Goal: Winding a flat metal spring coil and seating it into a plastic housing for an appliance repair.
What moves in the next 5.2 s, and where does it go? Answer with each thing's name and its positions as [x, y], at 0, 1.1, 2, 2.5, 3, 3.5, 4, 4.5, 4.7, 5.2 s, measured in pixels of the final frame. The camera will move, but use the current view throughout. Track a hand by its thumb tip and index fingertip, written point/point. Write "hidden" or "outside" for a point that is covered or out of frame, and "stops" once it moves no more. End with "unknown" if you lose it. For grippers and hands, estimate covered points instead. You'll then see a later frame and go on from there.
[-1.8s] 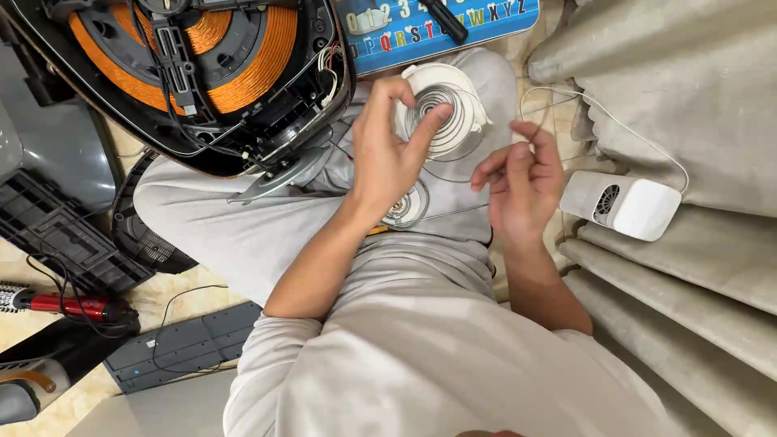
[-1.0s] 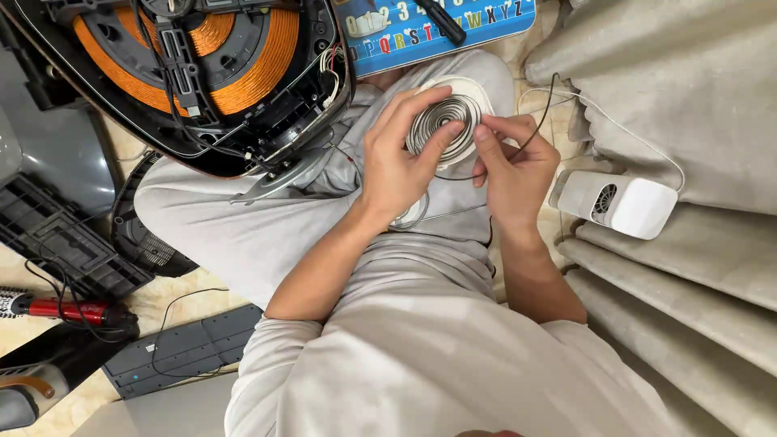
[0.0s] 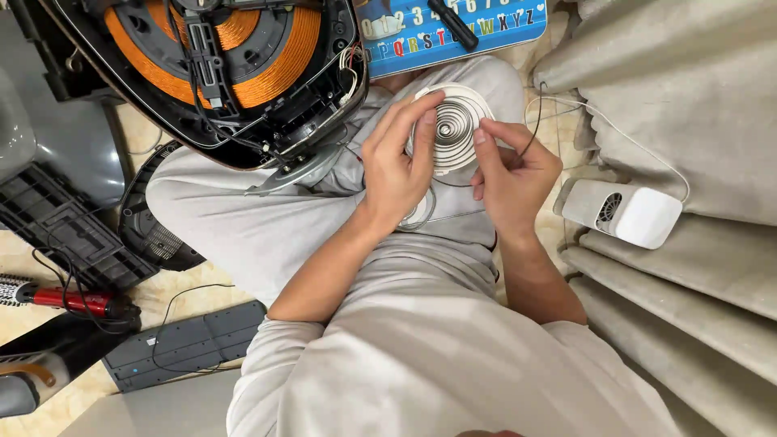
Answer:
flat metal spiral spring: [447, 129] [457, 122] [452, 130] [459, 139] [459, 131] [448, 111] [461, 124] [457, 122] [457, 124] [460, 129]
round white plastic housing: [452, 125] [462, 117] [459, 129] [463, 139] [459, 132] [444, 113] [459, 123] [457, 121] [457, 124] [460, 128]
left hand: [428, 113]/[441, 95] [429, 122]/[438, 96] [428, 114]/[443, 102] [453, 145]/[458, 112] [458, 135]/[450, 94] [437, 118]/[414, 82] [449, 126]/[432, 88] [454, 131]/[428, 87] [455, 134]/[431, 91] [457, 140]/[434, 101]
right hand: [482, 132]/[480, 124] [491, 130]/[496, 114] [486, 134]/[485, 125] [490, 132]/[489, 125] [492, 140]/[495, 121] [499, 143]/[506, 110] [509, 142]/[508, 112] [506, 137]/[501, 106] [508, 137]/[502, 110] [498, 134]/[505, 117]

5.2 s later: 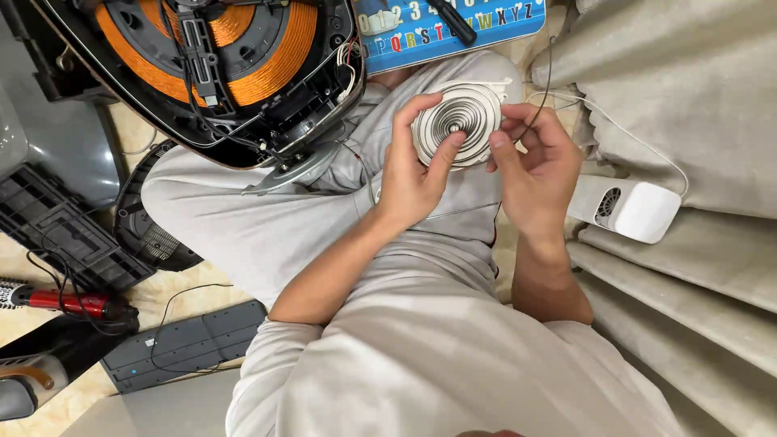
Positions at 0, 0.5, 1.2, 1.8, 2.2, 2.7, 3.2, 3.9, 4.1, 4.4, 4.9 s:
flat metal spiral spring: [458, 125] [457, 129] [442, 128] [444, 126] [447, 132] [440, 123] [433, 118] [445, 122] [451, 136] [460, 143] [455, 139]
round white plastic housing: [458, 124] [457, 129] [441, 128] [440, 127] [442, 130] [431, 121] [422, 118] [433, 123] [441, 129] [451, 135] [453, 135]
left hand: [455, 135]/[431, 96] [453, 141]/[429, 107] [436, 136]/[416, 105] [434, 134]/[413, 103] [437, 137]/[418, 105] [428, 131]/[406, 100] [422, 127]/[397, 98] [430, 131]/[411, 103] [436, 137]/[419, 107] [447, 144]/[434, 113] [447, 144]/[439, 111]
right hand: [496, 130]/[503, 112] [487, 130]/[500, 123] [490, 133]/[505, 101] [501, 144]/[494, 148] [518, 134]/[507, 141] [582, 133]/[563, 139] [680, 148]/[666, 155] [724, 169]/[704, 169] [688, 151]/[669, 169] [512, 148]/[573, 155] [487, 134]/[536, 155]

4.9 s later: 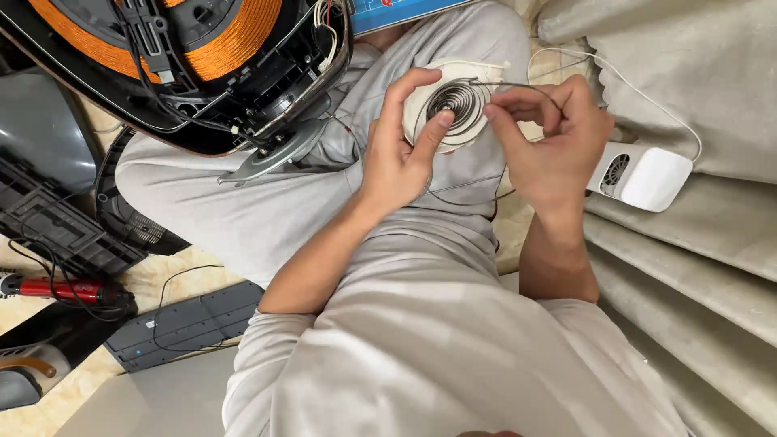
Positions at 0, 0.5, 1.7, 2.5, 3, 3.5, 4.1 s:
flat metal spiral spring: [453, 109] [454, 120] [460, 134] [453, 126] [447, 123] [456, 144] [453, 129]
round white plastic housing: [450, 106] [452, 113] [469, 130] [460, 119] [455, 116] [469, 135] [456, 121]
left hand: [444, 116]/[434, 77] [448, 123]/[437, 82] [461, 142]/[463, 117] [452, 130]/[433, 121] [447, 124]/[433, 118] [464, 142]/[454, 133] [426, 140]/[436, 111]
right hand: [490, 103]/[545, 127] [483, 92]/[506, 118] [482, 111]/[538, 113] [476, 103]/[532, 119] [574, 80]/[559, 102] [478, 4]/[465, 11] [442, 140]/[417, 131]

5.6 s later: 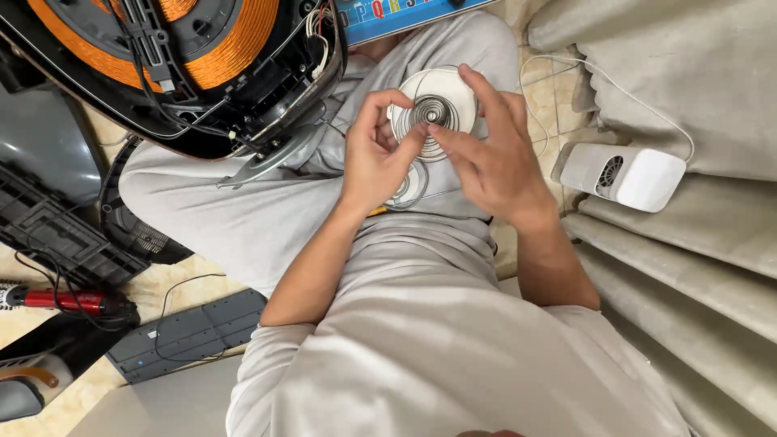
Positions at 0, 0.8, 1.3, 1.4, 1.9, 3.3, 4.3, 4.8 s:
flat metal spiral spring: [431, 119] [434, 128] [432, 143] [433, 144] [428, 135] [416, 147] [417, 147] [424, 145]
round white plastic housing: [436, 109] [434, 124] [432, 135] [433, 136] [429, 127] [422, 145] stops
left hand: [422, 125]/[410, 108] [403, 120]/[415, 100] [419, 121]/[421, 111] [419, 121]/[422, 113] [431, 131]/[417, 104] [426, 146]/[432, 109] stops
right hand: [450, 136]/[429, 130] [442, 156]/[419, 151] [445, 169]/[419, 172] [447, 169]/[421, 173] [451, 170]/[423, 172] [456, 156]/[433, 174] [457, 177]/[439, 179] [472, 160]/[453, 170]

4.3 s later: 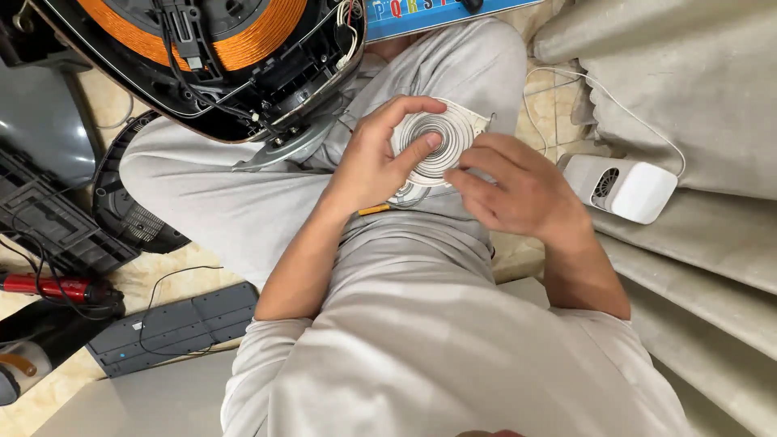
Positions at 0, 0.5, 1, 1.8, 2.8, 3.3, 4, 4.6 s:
flat metal spiral spring: [431, 143] [438, 142] [450, 134] [454, 135] [438, 154] [441, 130] [437, 156] [439, 138]
round white plastic housing: [437, 141] [440, 142] [453, 136] [456, 135] [438, 151] [441, 123] [435, 154] [440, 140]
left hand: [437, 138]/[443, 106] [440, 140]/[450, 104] [446, 134]/[457, 100] [454, 133]/[461, 103] [447, 149]/[429, 95] [443, 125]/[416, 81] [440, 165]/[428, 117] [426, 108]/[422, 94]
right hand: [468, 175]/[451, 176] [483, 160]/[464, 169] [484, 133]/[476, 134] [492, 118]/[481, 108] [475, 134]/[452, 123] [482, 122]/[470, 104] [476, 132]/[458, 121] [478, 126]/[472, 110]

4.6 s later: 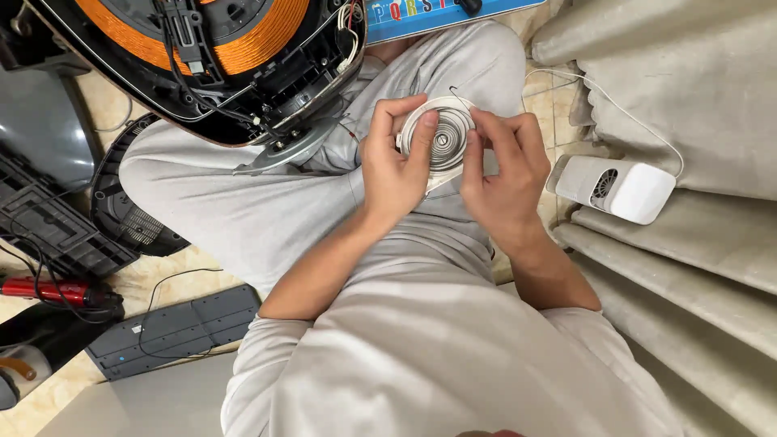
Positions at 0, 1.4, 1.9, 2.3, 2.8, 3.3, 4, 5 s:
left hand: [427, 110]/[424, 96] [428, 113]/[435, 91] [435, 116]/[441, 92] [450, 130]/[443, 96] [456, 136]/[440, 92] [460, 161]/[440, 99] [432, 130]/[437, 97] [423, 140]/[443, 112]
right hand: [480, 128]/[474, 112] [477, 136]/[477, 114] [475, 137]/[477, 116] [475, 137]/[476, 117] [472, 137]/[475, 116] [479, 142]/[470, 127] [490, 139]/[482, 120] [484, 140]/[481, 121]

